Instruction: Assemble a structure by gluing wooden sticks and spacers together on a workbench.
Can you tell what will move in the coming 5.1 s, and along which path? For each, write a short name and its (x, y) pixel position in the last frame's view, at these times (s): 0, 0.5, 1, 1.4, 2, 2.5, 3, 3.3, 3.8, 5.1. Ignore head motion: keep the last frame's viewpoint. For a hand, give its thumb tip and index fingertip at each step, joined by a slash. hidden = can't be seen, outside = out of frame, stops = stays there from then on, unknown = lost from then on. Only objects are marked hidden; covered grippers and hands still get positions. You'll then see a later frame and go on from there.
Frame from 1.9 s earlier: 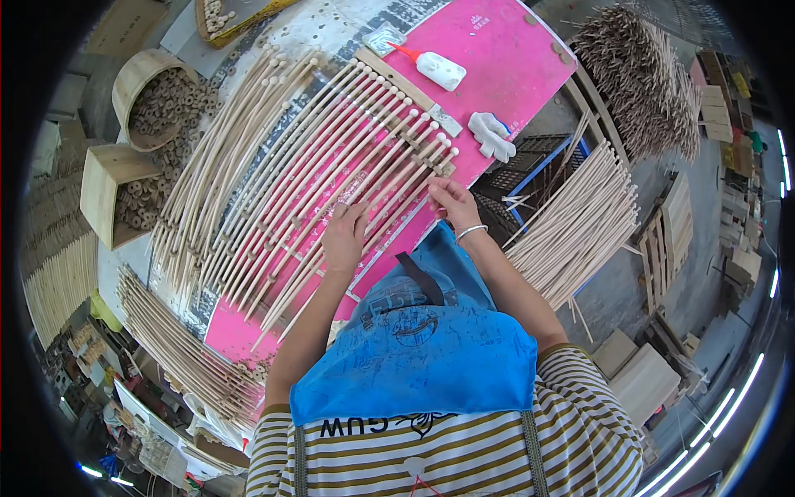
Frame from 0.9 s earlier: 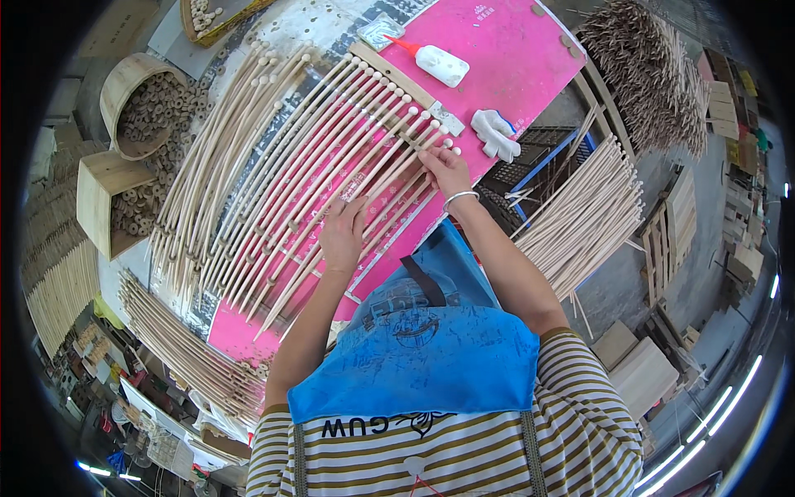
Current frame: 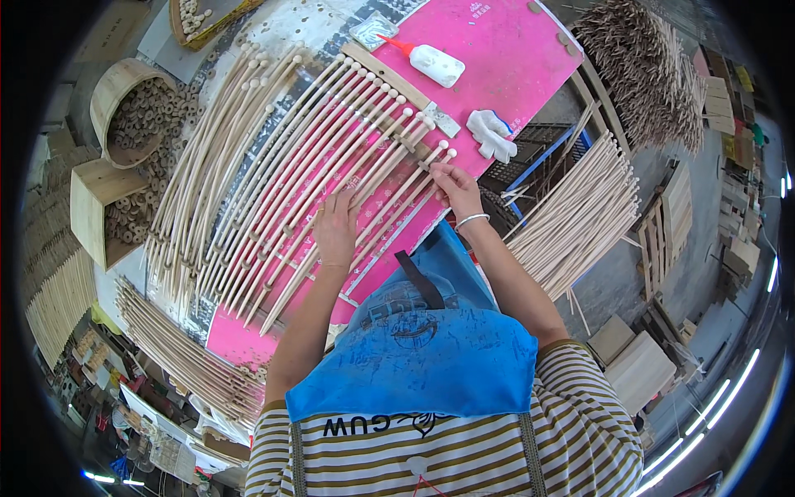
ball-tipped wooden stick: (316, 201) (316, 201) (316, 201) (316, 201) (316, 201) (316, 201) (316, 201) (313, 201) (311, 200) (312, 274)
left hand: (355, 208)/(350, 189) (368, 232)/(367, 218) (363, 226)/(367, 207) (363, 225)/(364, 206) (372, 236)/(376, 215) (368, 237)/(375, 214) (369, 237)/(375, 213) (317, 203)/(313, 194) (322, 203)/(316, 205) (312, 294)/(303, 278)
right hand: (436, 172)/(431, 169) (444, 183)/(441, 182) (444, 186)/(439, 184) (438, 185)/(434, 183) (430, 174)/(432, 172) (430, 166)/(432, 170) (429, 166)/(431, 170) (441, 171)/(439, 174) (437, 180)/(433, 179) (304, 255)/(306, 263)

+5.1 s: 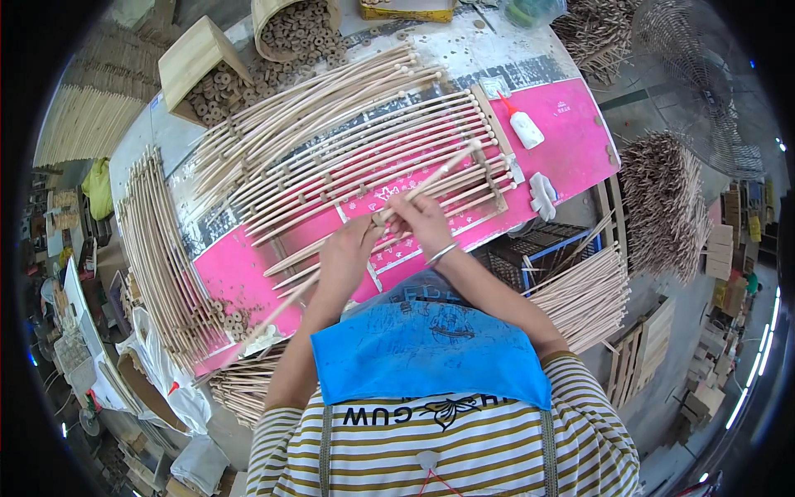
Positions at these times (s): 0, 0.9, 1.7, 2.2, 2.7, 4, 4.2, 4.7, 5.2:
ball-tipped wooden stick: (365, 234) (361, 246) (367, 249) (381, 252) (412, 248) (411, 244) (411, 244) (409, 248) (405, 249)
left hand: (375, 236)/(372, 222) (355, 259)/(358, 244) (373, 254)/(375, 240) (398, 253)/(403, 242) (434, 248)/(443, 236) (428, 243)/(444, 225) (429, 243)/(444, 225) (430, 243)/(444, 227) (422, 225)/(433, 210)
right hand: (394, 198)/(386, 208) (433, 196)/(427, 190) (452, 212)/(445, 207) (471, 215)/(472, 227) (492, 210)/(489, 218) (491, 208)/(488, 209) (493, 206)/(497, 209) stops

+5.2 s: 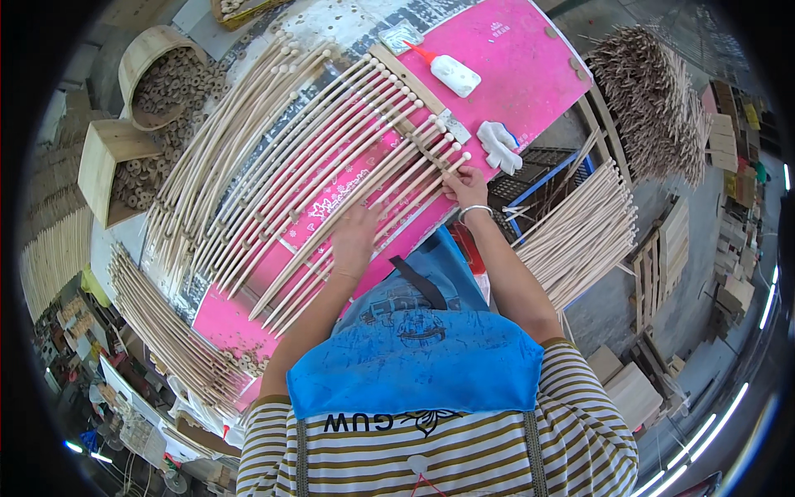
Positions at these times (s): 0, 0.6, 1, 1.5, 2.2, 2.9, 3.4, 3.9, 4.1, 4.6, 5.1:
ball-tipped wooden stick: (312, 188) (300, 207) (325, 241) (317, 260) (307, 276) (308, 275) (309, 266) (313, 216) (321, 209) (331, 212) (331, 212)
ball-tipped wooden stick: (303, 181) (303, 181) (303, 181) (303, 181) (303, 181) (303, 181) (303, 181) (303, 181) (303, 181) (307, 186) (327, 202)
left hand: (369, 224)/(374, 204) (300, 211)/(301, 200) (301, 287)/(290, 269) (315, 279)/(309, 269) (299, 301)/(294, 288) (300, 293)/(295, 279) (306, 277)/(303, 263) (331, 198)/(335, 182) (340, 191)/(344, 175) (324, 192)/(327, 172) (305, 224)/(314, 199)
right hand: (444, 172)/(458, 169) (432, 186)/(433, 181) (362, 184)/(354, 199) (309, 251)/(315, 256) (332, 225)/(324, 208) (348, 215)/(348, 215) (368, 194)/(369, 198) (424, 173)/(417, 176) (430, 177)/(422, 177) (423, 177)/(415, 177) (370, 180)/(368, 173)

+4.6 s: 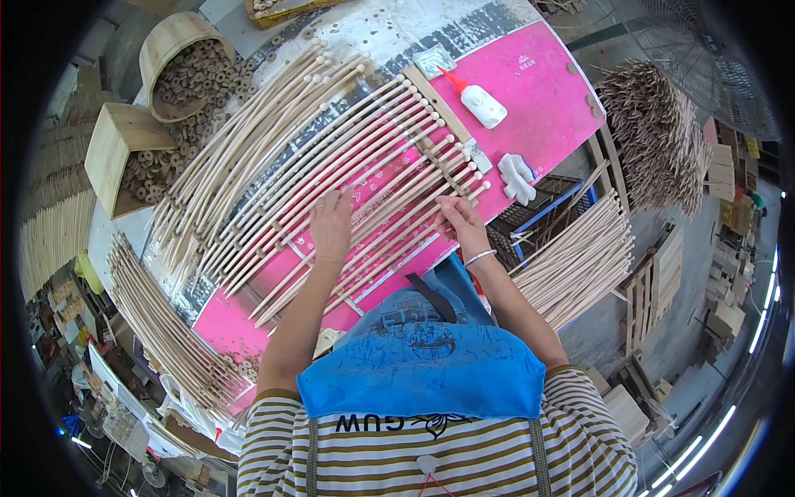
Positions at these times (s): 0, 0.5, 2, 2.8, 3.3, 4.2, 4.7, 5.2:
ball-tipped wooden stick: (323, 199) (346, 215) (327, 280) (320, 272) (322, 218) (333, 213) stops
ball-tipped wooden stick: (316, 189) (316, 189) (316, 189) (316, 189) (316, 189) (318, 190) (338, 232) (338, 235)
left hand: (344, 207)/(349, 188) (326, 239)/(338, 215) (317, 314)/(310, 292) (324, 289)/(323, 274) (346, 202)/(347, 193) (320, 202)/(328, 180) (327, 257)/(342, 230) (269, 321)/(258, 303)
right hand: (445, 203)/(436, 202) (396, 202)/(392, 194) (360, 234)/(367, 234) (391, 219)/(395, 222) (436, 187)/(430, 189) (440, 203)/(434, 202) (391, 190)/(383, 197) (423, 170)/(412, 183)

